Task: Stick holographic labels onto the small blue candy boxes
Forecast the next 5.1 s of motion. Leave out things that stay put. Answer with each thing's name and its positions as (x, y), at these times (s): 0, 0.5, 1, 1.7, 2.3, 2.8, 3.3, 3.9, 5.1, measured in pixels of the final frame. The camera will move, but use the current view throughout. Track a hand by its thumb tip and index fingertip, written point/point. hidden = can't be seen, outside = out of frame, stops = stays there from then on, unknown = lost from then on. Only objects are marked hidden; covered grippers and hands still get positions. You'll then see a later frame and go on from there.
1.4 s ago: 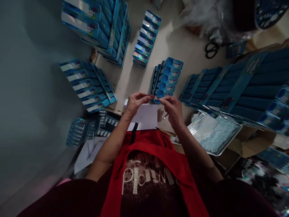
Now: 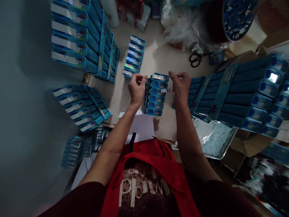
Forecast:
partly used white label sheet: (141, 126) (141, 126) (141, 126) (141, 126) (140, 132) (138, 132) (136, 129) (139, 128) (139, 128)
holographic label strip: (166, 90) (158, 93) (156, 85) stops
holographic label strip: hidden hidden hidden hidden hidden hidden hidden (149, 111) (156, 91)
left hand: (150, 75)/(146, 78) (155, 91)/(149, 94) (152, 83)/(148, 83) (155, 81)/(148, 86) (140, 119)/(140, 117) (140, 117)/(141, 118) (134, 111)/(134, 107) (147, 109)/(143, 110) (145, 87)/(142, 90)
right hand: (171, 70)/(173, 77) (162, 87)/(171, 84) (162, 80)/(169, 80) (161, 82)/(169, 81) (156, 121)/(155, 122) (146, 121)/(141, 116) (145, 128)/(145, 128) (153, 112)/(155, 114) (167, 89)/(172, 94)

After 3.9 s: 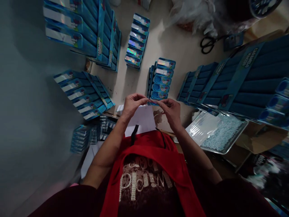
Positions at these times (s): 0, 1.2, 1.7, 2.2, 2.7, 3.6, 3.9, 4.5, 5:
holographic label strip: (153, 101) (160, 79) stops
holographic label strip: hidden (168, 92) (160, 92) (156, 87) (157, 88) stops
left hand: (150, 98)/(146, 99) (149, 74)/(146, 78) (158, 91)/(152, 95) (152, 85)/(148, 89) (154, 85)/(147, 88) (145, 108)/(145, 108) (144, 108)/(143, 110) (143, 107)/(142, 109) (142, 107)/(143, 107)
right hand: (157, 101)/(158, 104) (173, 76)/(178, 82) (163, 90)/(172, 87) (162, 86)/(169, 86) (162, 87)/(173, 84) (150, 111)/(147, 104) (149, 113)/(145, 107) (148, 113)/(144, 107) (147, 111)/(145, 109)

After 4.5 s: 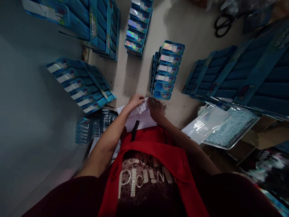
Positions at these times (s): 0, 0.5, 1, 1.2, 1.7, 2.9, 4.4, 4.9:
partly used white label sheet: (140, 115) (140, 115) (140, 116) (141, 115) (141, 115) (140, 114) (136, 111) (136, 111)
left hand: (145, 100)/(145, 103) (145, 100)/(146, 100) (143, 100)/(146, 98) (143, 100)/(146, 99) (145, 100)/(146, 98) (147, 98)/(146, 98) (157, 83)/(154, 86) (156, 83)/(150, 86)
right hand: (151, 107)/(147, 100) (150, 105)/(148, 102) (150, 105)/(148, 104) (150, 107)/(148, 106) (150, 105)/(148, 105) (148, 106)/(149, 107) (165, 84)/(166, 88) (164, 85)/(176, 85)

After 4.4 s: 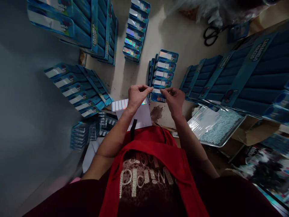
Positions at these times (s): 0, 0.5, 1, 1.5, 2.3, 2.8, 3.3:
pack of six blue candy boxes: (163, 77) (163, 77) (163, 77) (163, 77) (163, 77) (161, 71) (137, 9)
holographic label strip: (166, 55) (166, 55) (166, 55) (166, 55) (166, 55) (162, 45) outside
holographic label strip: (163, 65) (163, 65) (163, 65) (163, 65) (163, 65) (159, 56) outside
holographic label strip: (161, 74) (161, 74) (161, 74) (161, 74) (161, 74) (157, 65) (134, 4)
holographic label strip: (159, 83) (159, 83) (159, 83) (159, 83) (159, 83) (158, 75) (132, 16)
holographic label strip: (157, 91) (157, 91) (158, 90) (158, 90) (158, 90) (157, 83) hidden
holographic label strip: hidden hidden (165, 106) (155, 98) (156, 97) (155, 93) hidden
left hand: (154, 87)/(151, 90) (153, 87)/(147, 89) (165, 106)/(159, 104) (154, 94)/(149, 98) (149, 84)/(145, 85) (156, 69)/(157, 64) (139, 26)/(127, 5)
right hand: (161, 88)/(162, 92) (161, 89)/(171, 89) (163, 94)/(172, 99) (160, 97)/(168, 95) (163, 96)/(172, 86) (168, 73)/(165, 62) (149, 45)/(151, 34)

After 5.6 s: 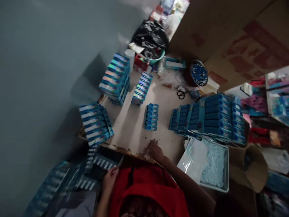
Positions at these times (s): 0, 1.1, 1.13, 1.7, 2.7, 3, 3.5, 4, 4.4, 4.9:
full holographic label sheet: (193, 160) (194, 156) (194, 156) (193, 154) (194, 156) (195, 156) (196, 156) (194, 156) (199, 157) (215, 163)
right hand: (150, 151)/(148, 148) (199, 155)/(205, 154) (199, 155)/(204, 154) (196, 161)/(200, 160) (199, 166)/(200, 165) (199, 168)/(200, 169) (196, 163)/(200, 170) (195, 164)/(198, 169) (201, 164)/(205, 167) (220, 163)/(217, 161)

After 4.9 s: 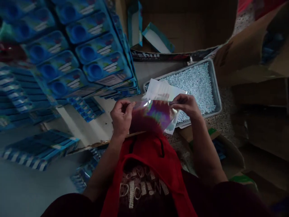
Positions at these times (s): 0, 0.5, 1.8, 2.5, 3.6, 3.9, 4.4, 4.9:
full holographic label sheet: (151, 115) (99, 139) (84, 143) (102, 136) (99, 140) (95, 136) (92, 136) (93, 136)
left hand: (132, 103)/(130, 105) (92, 132)/(91, 132) (79, 133)/(84, 133) (90, 129)/(93, 127) (89, 134)/(90, 134) (85, 131)/(87, 130) (76, 132)/(77, 131) (78, 130)/(78, 132)
right hand: (168, 106)/(171, 102) (83, 137)/(89, 128) (79, 131)/(87, 129) (98, 123)/(103, 124) (95, 131)/(99, 132) (88, 129)/(91, 129) (88, 126)/(91, 128) (81, 128)/(87, 129)

